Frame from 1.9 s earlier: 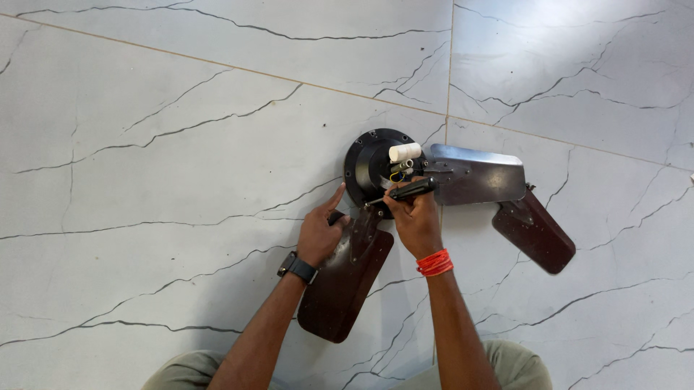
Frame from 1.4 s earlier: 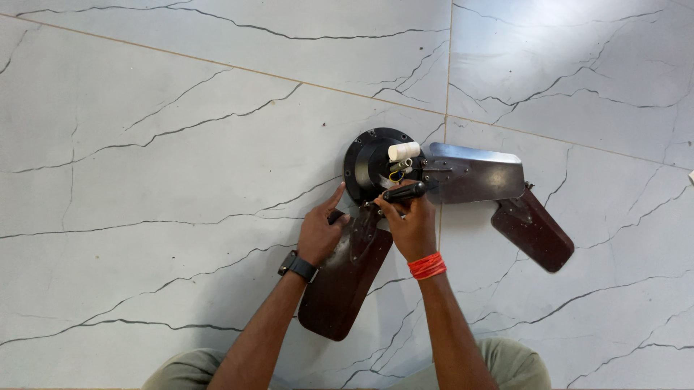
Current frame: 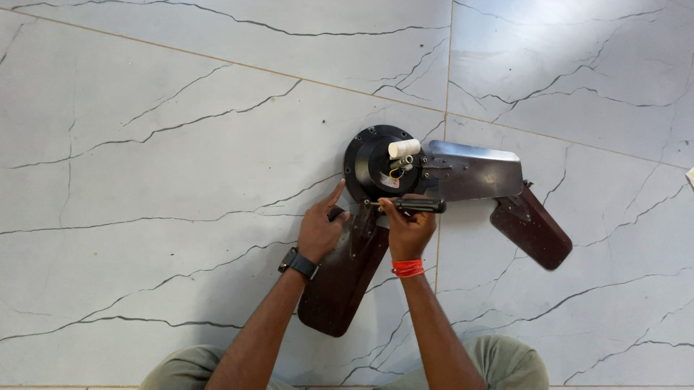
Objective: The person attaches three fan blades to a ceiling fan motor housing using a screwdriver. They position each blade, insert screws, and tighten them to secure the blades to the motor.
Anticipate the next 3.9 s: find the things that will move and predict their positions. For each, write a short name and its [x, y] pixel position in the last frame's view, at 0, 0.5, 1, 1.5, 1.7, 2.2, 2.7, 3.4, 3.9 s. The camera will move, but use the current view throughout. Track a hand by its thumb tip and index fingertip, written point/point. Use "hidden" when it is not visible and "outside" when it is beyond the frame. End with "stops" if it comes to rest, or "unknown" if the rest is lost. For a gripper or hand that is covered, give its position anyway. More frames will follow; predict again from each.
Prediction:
black-handled screwdriver: [412, 205] [409, 204] [406, 207] [409, 203] [414, 211] [413, 215] [408, 214] [402, 200] [397, 198]
right hand: [383, 200]/[399, 199] [380, 199]/[397, 198] [378, 199]/[395, 202] [379, 194]/[396, 197] [386, 200]/[403, 203] [385, 205]/[403, 207] [379, 205]/[396, 205] [375, 201]/[405, 183] [368, 198]/[388, 191]

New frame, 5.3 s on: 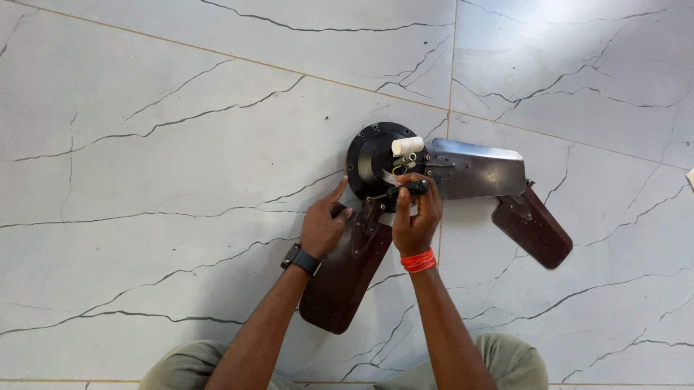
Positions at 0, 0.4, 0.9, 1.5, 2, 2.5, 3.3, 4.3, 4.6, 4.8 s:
black-handled screwdriver: [403, 191] [398, 194] [395, 195] [394, 188] [395, 197] [403, 191] [387, 198] [402, 196] [419, 208] [432, 220]
right hand: [404, 187]/[402, 181] [390, 197]/[406, 180] [395, 201]/[403, 185] [396, 194]/[402, 165] [390, 204]/[401, 183] [394, 185]/[407, 178] [377, 203]/[388, 182] [393, 196]/[417, 184] [425, 205]/[443, 205] [442, 214]/[434, 215]

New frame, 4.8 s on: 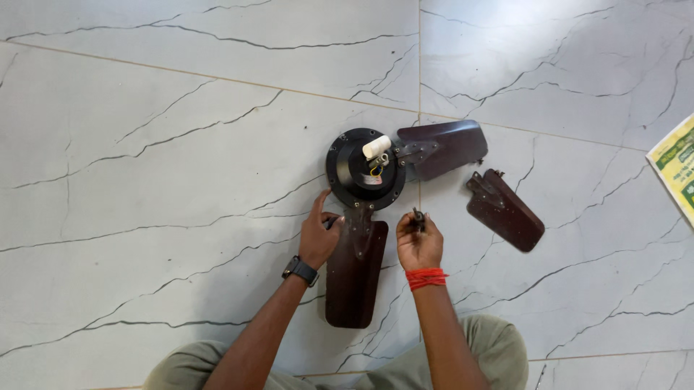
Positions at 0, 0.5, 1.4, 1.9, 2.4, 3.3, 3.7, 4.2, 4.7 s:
black-handled screwdriver: [419, 219] [510, 274] [543, 304] [542, 301] [545, 301] [502, 236] [508, 213] [517, 188] [495, 170]
black fan motor with attached blades: [365, 169] [363, 164] [391, 190] [377, 183] [377, 181] [370, 177] [364, 172] [359, 177] [359, 177]
left hand: [341, 219]/[326, 187] [351, 227]/[336, 210] [371, 251]/[353, 211] [370, 231]/[345, 194] [379, 241]/[355, 205] [369, 245]/[347, 207] [366, 243]/[346, 208] [361, 244]/[340, 208] [355, 244]/[351, 211]
right hand: [427, 212]/[420, 214] [517, 267]/[512, 274] [554, 298]/[547, 304] [553, 292]/[546, 300] [554, 294]/[547, 295] [523, 229]/[505, 229] [505, 209]/[495, 204] [506, 181]/[511, 188] [483, 168]/[494, 165]

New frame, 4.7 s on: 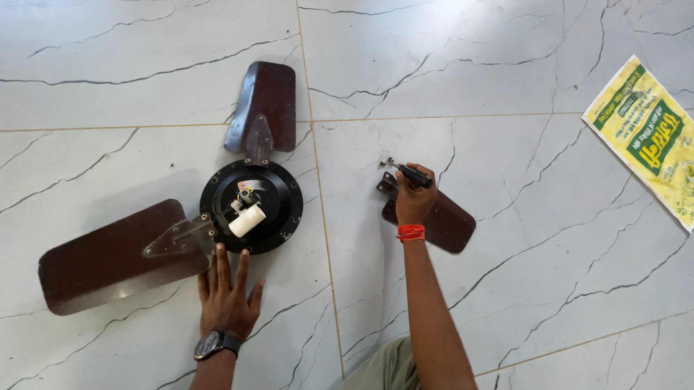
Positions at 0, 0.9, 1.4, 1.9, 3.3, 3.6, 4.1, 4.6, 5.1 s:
black-handled screwdriver: [411, 173] [407, 177] [434, 178] [391, 182] [300, 223] [299, 223] [301, 223] [343, 197] [421, 189]
dark brown fan blade: [436, 217] [436, 217] [436, 217] [427, 215] [353, 239] [354, 238] [358, 235] [352, 234] [352, 234]
left hand: [261, 283]/[245, 248] [260, 285]/[238, 251] [258, 283]/[238, 248] [257, 284]/[247, 252] [258, 287]/[257, 256] stops
right hand: [397, 172]/[409, 167] [393, 176]/[404, 171] [417, 178]/[432, 168] [386, 192]/[395, 182] [293, 234]/[302, 210] [294, 235]/[301, 211] [294, 235]/[302, 211] [331, 203]/[336, 198] [434, 181]/[418, 187]

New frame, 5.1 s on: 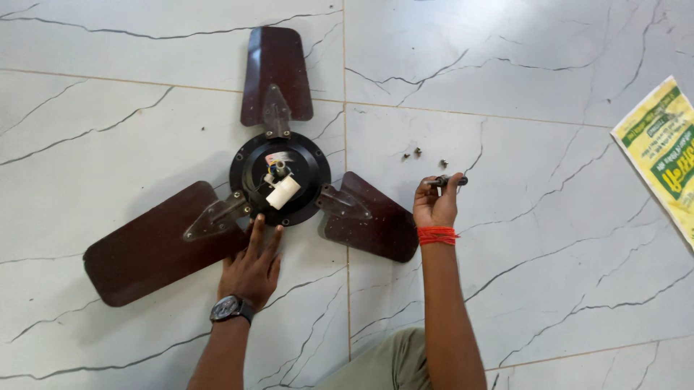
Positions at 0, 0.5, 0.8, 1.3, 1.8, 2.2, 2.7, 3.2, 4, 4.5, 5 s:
black-handled screwdriver: [448, 181] [456, 171] [441, 172] [446, 169] [439, 172] [409, 185] [377, 204] [364, 213] [366, 210] stops
small metal screw: [418, 152] [418, 152] [418, 152] [420, 152] [409, 157] [373, 171] [330, 188] [325, 201] stops
right hand: [463, 175]/[445, 179] [445, 166]/[457, 165] [430, 165]/[437, 163] [433, 165]/[441, 160] [426, 170]/[435, 163] [394, 185]/[404, 177] [364, 206]/[372, 194] [351, 215]/[360, 204] [356, 210]/[362, 200] [358, 208]/[366, 196] [361, 207]/[369, 195]

